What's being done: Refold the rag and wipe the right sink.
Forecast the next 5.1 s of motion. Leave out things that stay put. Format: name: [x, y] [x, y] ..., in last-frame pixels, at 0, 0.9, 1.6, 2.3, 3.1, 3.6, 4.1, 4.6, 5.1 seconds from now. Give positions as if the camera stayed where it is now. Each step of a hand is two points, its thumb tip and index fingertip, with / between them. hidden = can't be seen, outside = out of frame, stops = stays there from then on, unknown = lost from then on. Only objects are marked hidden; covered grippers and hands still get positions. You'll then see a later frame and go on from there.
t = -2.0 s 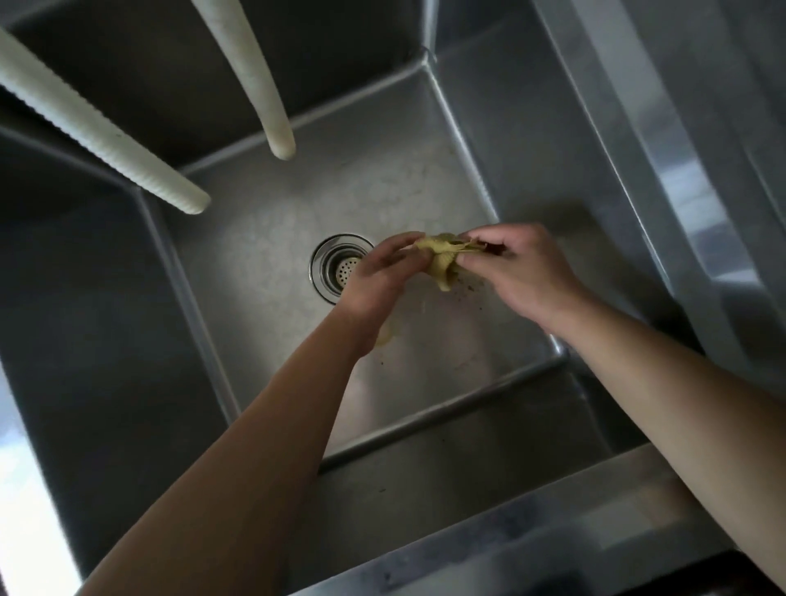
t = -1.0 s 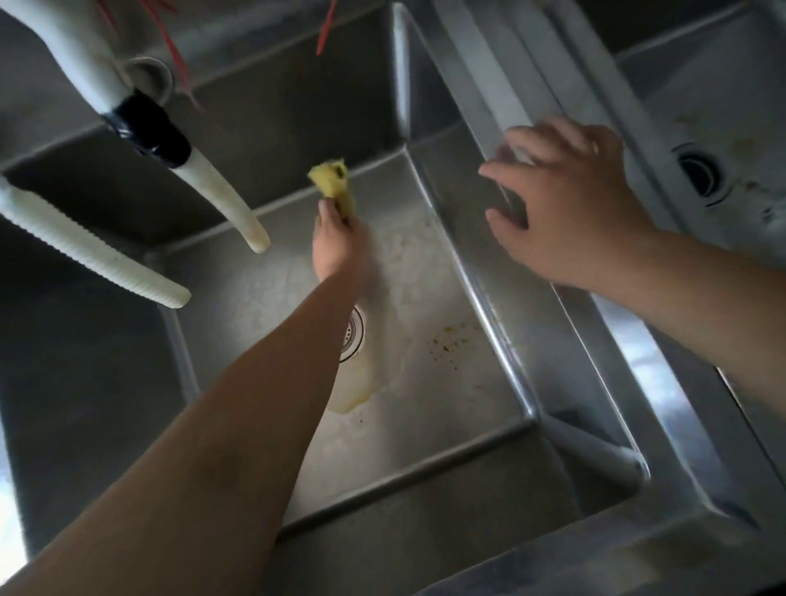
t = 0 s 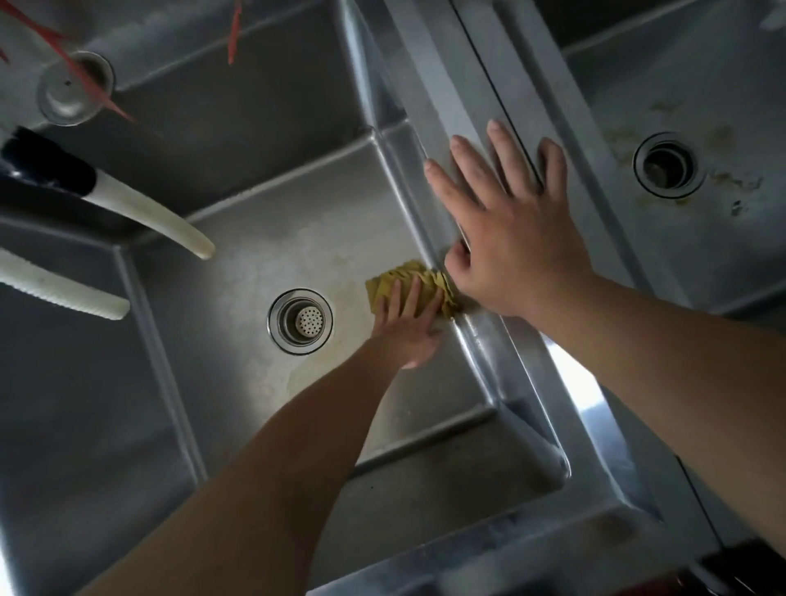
yellow rag: [411, 289] [413, 458] [318, 383] [370, 303] [378, 455] [267, 389] [301, 438] [303, 424] [314, 347]
left hand: [441, 324]/[436, 284] [429, 460]/[436, 449] [307, 370]/[322, 363] [377, 322]/[393, 313] [375, 450]/[387, 443] [235, 389]/[255, 382] [287, 425]/[298, 425] [310, 447]/[308, 428] [322, 350]/[312, 345]
right hand: [457, 239]/[440, 156] [410, 470]/[445, 417] [433, 467]/[457, 467] [430, 474]/[451, 482] [426, 471]/[449, 480] [428, 472]/[456, 465] [432, 466]/[456, 453] [430, 470]/[453, 462] [429, 473]/[450, 459]

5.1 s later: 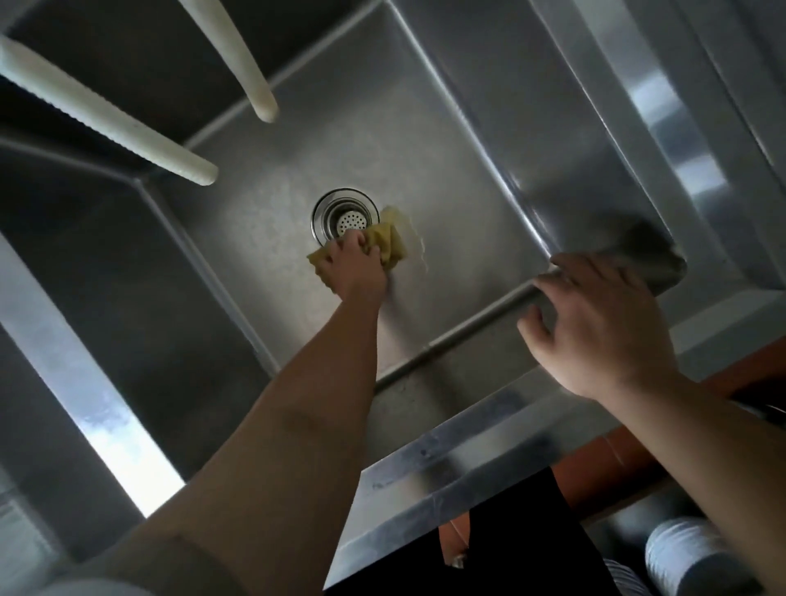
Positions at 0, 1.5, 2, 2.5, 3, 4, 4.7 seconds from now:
yellow rag: [366, 247] [423, 223] [362, 214] [343, 222] [324, 248] [310, 222] [325, 206]
left hand: [375, 248]/[362, 247] [416, 258]/[436, 238] [379, 248]/[367, 207] [319, 247]/[330, 212] [308, 284]/[317, 251] [305, 265]/[268, 231] [319, 259]/[286, 188]
right hand: [535, 306]/[546, 299] [537, 308]/[552, 310] [537, 311]/[553, 305] [536, 307]/[551, 308] [481, 324]/[476, 260] [309, 250]/[301, 216] [328, 212]/[316, 205]

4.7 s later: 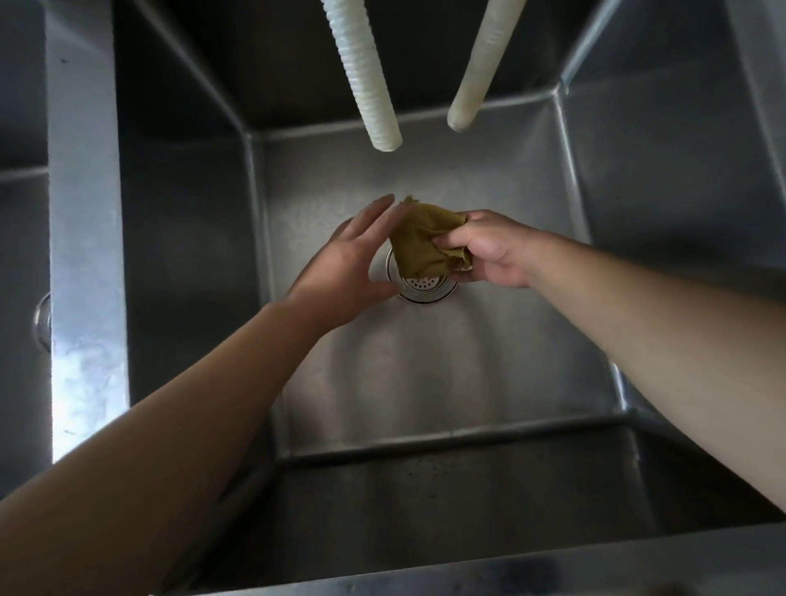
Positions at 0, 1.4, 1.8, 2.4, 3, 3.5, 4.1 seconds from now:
yellow rag: [429, 238] [418, 258] [419, 266] [431, 355] [419, 342] [374, 263] [318, 347]
left hand: [398, 287]/[408, 203] [414, 280]/[413, 276] [424, 287]/[411, 291] [389, 371]/[397, 333] [350, 359]/[337, 309] [341, 378]/[334, 323] [351, 366]/[310, 332]
right hand: [430, 245]/[420, 234] [428, 249]/[428, 257] [426, 293]/[411, 244] [447, 352]/[452, 351] [428, 381]/[392, 351] [386, 289]/[371, 266] [464, 348]/[470, 270]

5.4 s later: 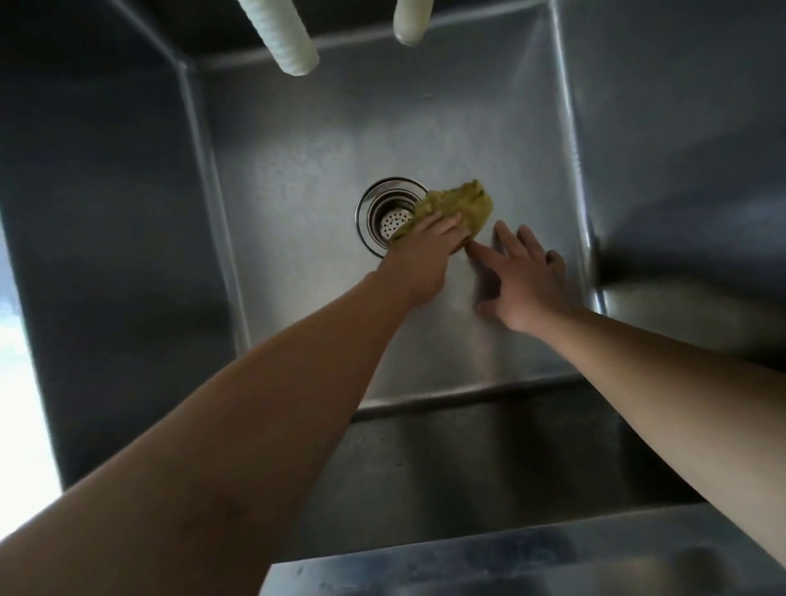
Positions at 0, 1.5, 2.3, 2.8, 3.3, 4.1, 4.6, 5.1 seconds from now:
yellow rag: [450, 209] [521, 372] [555, 402] [439, 438] [404, 371] [359, 325] [332, 290] [355, 66]
left hand: [436, 255]/[466, 216] [559, 403]/[535, 388] [619, 395]/[597, 391] [445, 425]/[463, 402] [317, 371]/[336, 342] [97, 314]/[71, 242] [104, 306]/[80, 269] [107, 311]/[72, 246]
right hand: [477, 301]/[471, 237] [696, 509]/[705, 426] [743, 461]/outside [514, 486]/[584, 390] [405, 361]/[406, 314] [389, 354]/[362, 325] [338, 290]/[315, 286] [358, 109]/[380, 70]

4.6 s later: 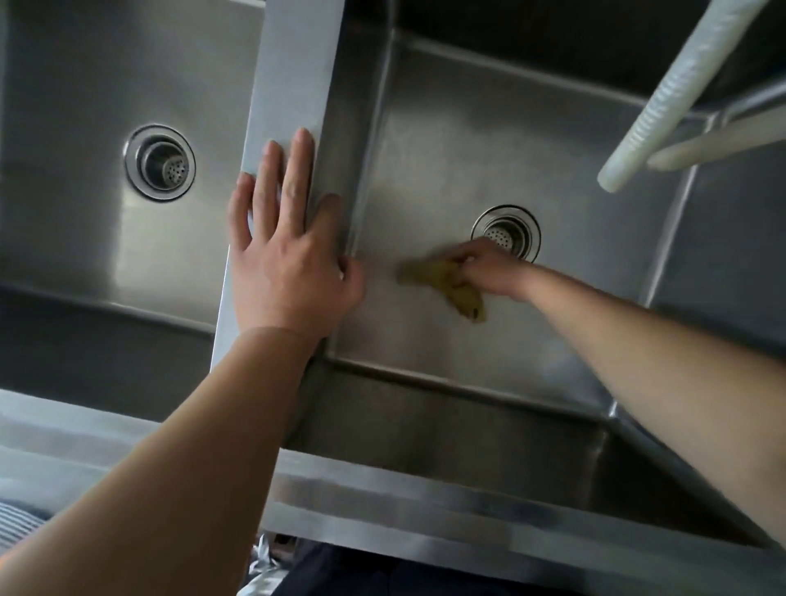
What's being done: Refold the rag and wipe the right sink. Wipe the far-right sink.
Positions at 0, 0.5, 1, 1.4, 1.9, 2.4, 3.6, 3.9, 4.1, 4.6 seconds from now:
yellow rag: [445, 283] [535, 104] [365, 233] [402, 382] [646, 521] outside outside outside outside outside
left hand: [341, 253]/[324, 215] [340, 257]/[328, 197] [346, 255]/[327, 170] [351, 264]/[333, 174] [437, 366]/[454, 308] outside outside outside outside outside
right hand: [451, 286]/[429, 273] [520, 141]/[551, 115] [374, 267]/[357, 240] [395, 377]/[398, 370] [659, 553]/[675, 503] outside outside outside outside outside

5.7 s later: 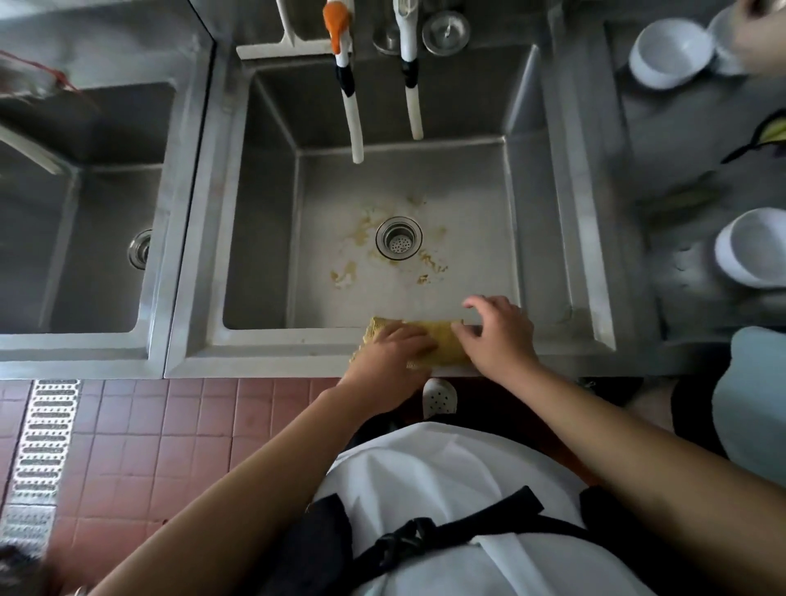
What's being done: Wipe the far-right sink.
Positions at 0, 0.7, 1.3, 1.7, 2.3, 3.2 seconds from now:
yellow rag: [420, 342] [408, 252] [402, 161] [436, 229] [404, 254] [404, 223]
left hand: [426, 368]/[432, 340] [404, 235]/[408, 240] [397, 170]/[406, 159] [438, 249]/[452, 239] [385, 265]/[396, 270] [294, 206]/[283, 178]
right hand: [455, 322]/[463, 306] [486, 248]/[486, 233] [471, 210]/[475, 192] [468, 268]/[477, 253] [461, 286]/[462, 284] [403, 212]/[401, 212]

